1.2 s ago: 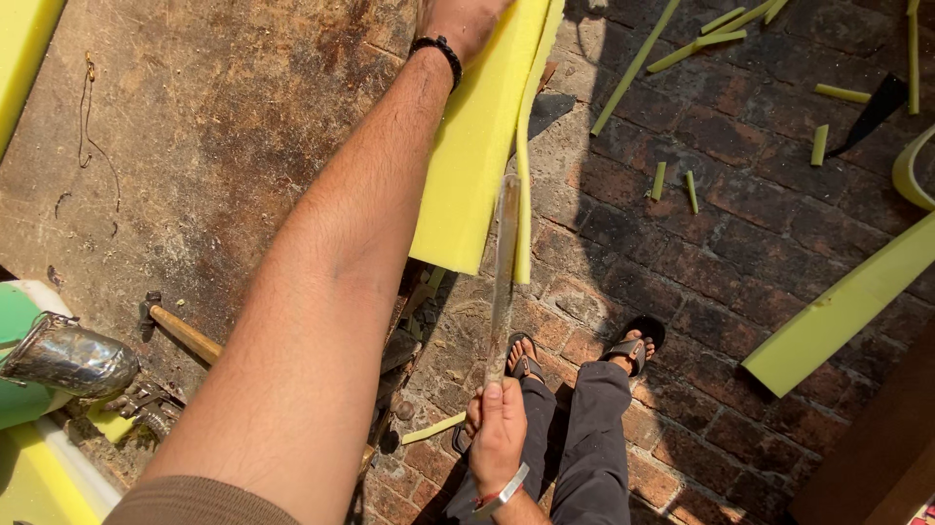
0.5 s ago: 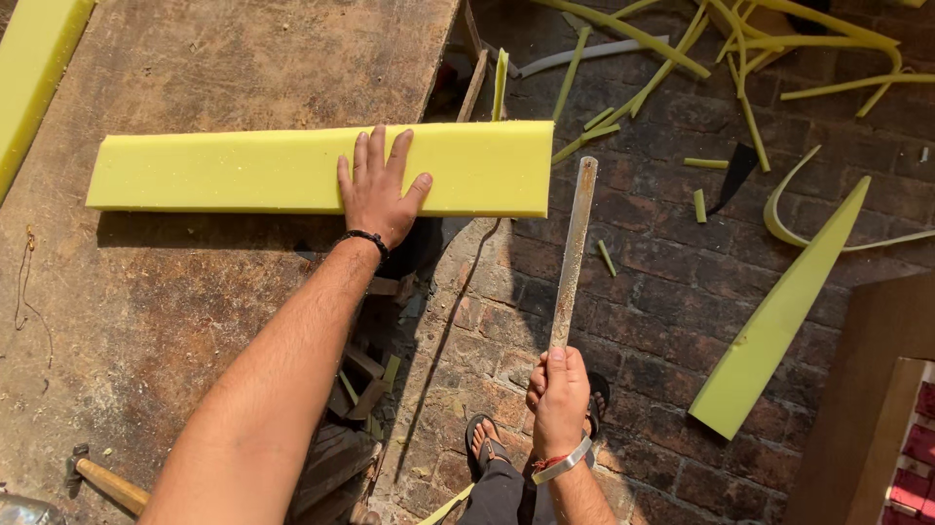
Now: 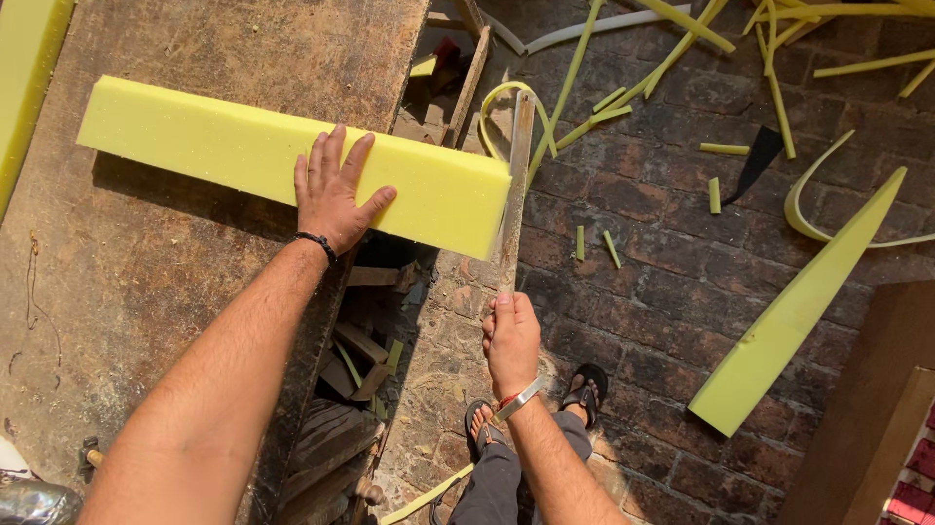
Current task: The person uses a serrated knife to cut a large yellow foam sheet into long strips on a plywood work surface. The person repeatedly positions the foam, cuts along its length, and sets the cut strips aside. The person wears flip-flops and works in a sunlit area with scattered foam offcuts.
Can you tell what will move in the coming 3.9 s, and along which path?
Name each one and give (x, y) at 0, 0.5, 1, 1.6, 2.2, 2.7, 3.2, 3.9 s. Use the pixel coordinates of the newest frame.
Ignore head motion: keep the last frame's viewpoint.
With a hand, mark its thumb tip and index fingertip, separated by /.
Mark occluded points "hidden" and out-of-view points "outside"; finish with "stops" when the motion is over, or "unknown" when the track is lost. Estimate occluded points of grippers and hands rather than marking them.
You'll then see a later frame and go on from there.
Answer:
long serrated knife blade: (514, 201) (475, 311) (495, 281) (522, 177) outside outside (450, 88) (428, 100)
long tapered yellow foam block: (295, 163) (295, 166) (294, 164) (347, 166) (388, 116) (383, 116) (383, 130) (391, 136)
left hand: (396, 195)/(368, 138) (400, 199)/(371, 142) (417, 173)/(379, 125) (437, 106)/(404, 44) (433, 63)/(383, 8) (421, 75)/(372, 20) (420, 73)/(372, 18) (414, 58)/(372, 17)
right hand: (502, 307)/(492, 322) (469, 366)/(458, 380) (480, 366)/(470, 381) (504, 263)/(490, 276) (497, 74)/(486, 91) (471, 94)/(462, 115) (452, 133)/(445, 153) (431, 193)/(426, 210)

